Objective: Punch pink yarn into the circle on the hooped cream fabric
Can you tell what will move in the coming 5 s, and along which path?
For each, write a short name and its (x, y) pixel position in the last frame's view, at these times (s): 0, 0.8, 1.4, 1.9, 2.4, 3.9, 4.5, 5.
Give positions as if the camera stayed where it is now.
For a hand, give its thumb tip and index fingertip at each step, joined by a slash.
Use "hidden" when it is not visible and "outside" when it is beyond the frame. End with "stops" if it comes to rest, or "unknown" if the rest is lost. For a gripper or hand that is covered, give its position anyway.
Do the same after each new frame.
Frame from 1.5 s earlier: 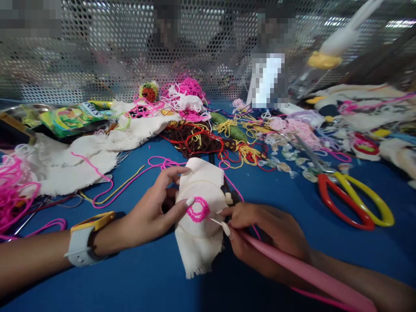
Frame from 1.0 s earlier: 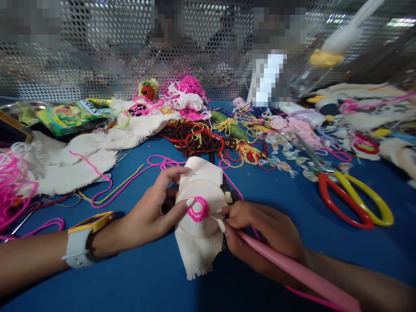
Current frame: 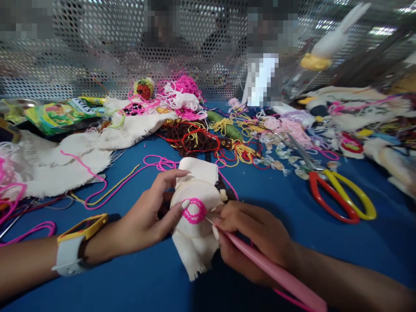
small embroidery hoop with cream fabric: (196, 211) (196, 209) (196, 209) (196, 210) (197, 213) (183, 186) (190, 207) (187, 200)
pink punch needle threaded with pink yarn: (263, 263) (262, 260) (269, 261) (249, 256) (254, 259) (227, 195) (228, 179) (238, 219)
left hand: (186, 205)/(188, 176) (188, 204)/(188, 178) (188, 205)/(188, 177) (188, 203)/(189, 179) (192, 226)/(196, 179) (178, 183)/(171, 160) (182, 200)/(181, 177) (185, 198)/(175, 162)
right hand: (222, 231)/(221, 238) (221, 227)/(219, 238) (231, 229)/(234, 242) (215, 220)/(216, 232) (218, 233)/(210, 231) (210, 257)/(218, 261) (223, 192)/(223, 185) (209, 210)/(199, 208)

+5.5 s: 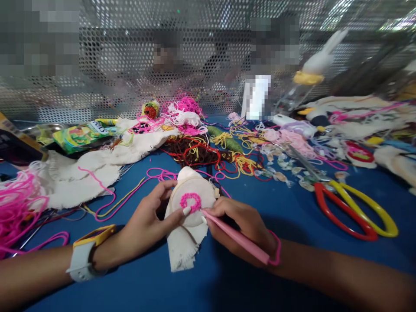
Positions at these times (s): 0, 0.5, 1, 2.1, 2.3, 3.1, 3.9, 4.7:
small embroidery hoop with cream fabric: (191, 205) (190, 203) (190, 203) (191, 204) (191, 204) (191, 205) (191, 207) (183, 217)
pink punch needle threaded with pink yarn: (237, 237) (252, 246) (256, 246) (260, 248) (257, 247) (264, 250) (242, 235) (254, 261)
left hand: (187, 209)/(186, 186) (184, 206)/(186, 185) (184, 206)/(187, 185) (184, 203)/(189, 180) (184, 205)/(187, 180) (184, 205)/(187, 181) (182, 208)/(189, 183) (177, 201)/(187, 188)
right hand: (210, 218)/(212, 224) (221, 223)/(220, 225) (222, 224)/(223, 225) (223, 224)/(226, 229) (223, 222)/(226, 229) (226, 224)/(229, 231) (215, 219)/(212, 223) (216, 236)/(205, 239)

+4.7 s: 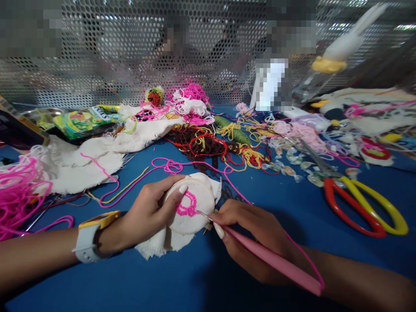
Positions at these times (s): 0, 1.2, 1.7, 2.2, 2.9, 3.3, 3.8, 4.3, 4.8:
small embroidery hoop with cream fabric: (188, 207) (190, 208) (190, 209) (190, 208) (191, 210) (193, 215) (192, 214) (192, 213) (198, 201)
pink punch needle threaded with pink yarn: (264, 253) (247, 254) (273, 258) (246, 253) (262, 255) (280, 264) (284, 267) (262, 263) (260, 253)
left hand: (183, 191)/(192, 179) (186, 192)/(195, 185) (186, 193)/(194, 185) (186, 193)/(194, 186) (186, 195)/(195, 188) (188, 200)/(198, 191) (188, 200)/(197, 191) (186, 200)/(197, 189) (185, 198)/(185, 163)
right hand: (224, 227)/(212, 229) (215, 224)/(203, 228) (228, 225)/(233, 238) (216, 223)/(205, 223) (224, 225)/(215, 232) (232, 230)/(225, 236) (238, 234)/(231, 239) (216, 221)/(212, 228) (223, 221)/(212, 217)

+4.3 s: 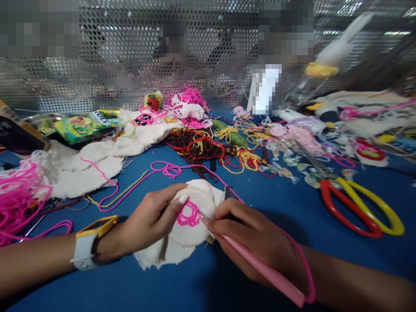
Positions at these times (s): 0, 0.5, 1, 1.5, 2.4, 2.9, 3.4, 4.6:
small embroidery hoop with cream fabric: (190, 216) (195, 204) (194, 202) (193, 214) stops
pink punch needle threaded with pink yarn: (258, 265) (256, 255) (254, 246) (252, 259) (269, 265) (280, 269) (288, 272) (286, 270)
left hand: (184, 203)/(195, 192) (182, 201)/(183, 166) (182, 207)/(187, 176) (178, 211)/(190, 184) (179, 208)/(189, 184) (180, 206)/(188, 184) (179, 206)/(188, 185) (182, 207)/(192, 188)
right hand: (213, 224)/(209, 230) (220, 223)/(209, 220) (218, 218)/(207, 229) (220, 232)/(211, 259) (230, 236)/(219, 236) (236, 238)/(226, 237) (240, 235)/(233, 240) (241, 232)/(233, 239)

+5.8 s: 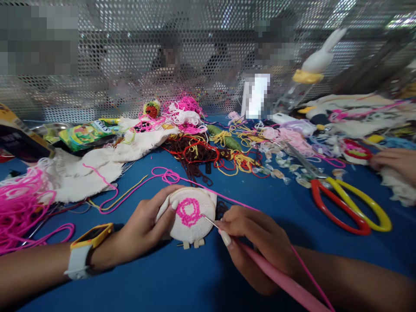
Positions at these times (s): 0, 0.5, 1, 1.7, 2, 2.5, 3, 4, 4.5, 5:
pink punch needle threaded with pink yarn: (270, 270) (250, 258) (271, 264) (270, 265) (264, 262) (274, 264) (255, 263) (268, 260) (267, 262) (255, 256)
right hand: (235, 236)/(225, 241) (217, 227)/(205, 225) (234, 232)/(225, 237) (230, 230)/(221, 238) (224, 229)/(219, 241) (227, 230)/(220, 237) (218, 227)/(213, 237) (230, 226)/(223, 233) (226, 225)/(221, 232) unknown

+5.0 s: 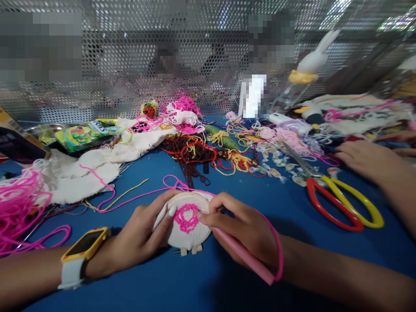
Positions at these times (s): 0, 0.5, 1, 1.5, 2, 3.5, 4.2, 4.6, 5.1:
small embroidery hoop with cream fabric: (188, 219) (185, 214) (186, 210) (184, 209) (184, 210) (180, 201) (178, 203) (178, 210) (177, 210)
pink punch needle threaded with pink yarn: (252, 254) (242, 249) (253, 249) (259, 253) (237, 245) (238, 227) (231, 232) (231, 252) (242, 269)
left hand: (173, 215)/(183, 194) (183, 216)/(178, 182) (175, 204)/(176, 191) (169, 203)/(176, 187) (166, 206)/(179, 186) (166, 191)/(171, 182) (166, 188)/(153, 182) (167, 197)/(165, 184) (166, 195)/(169, 187)

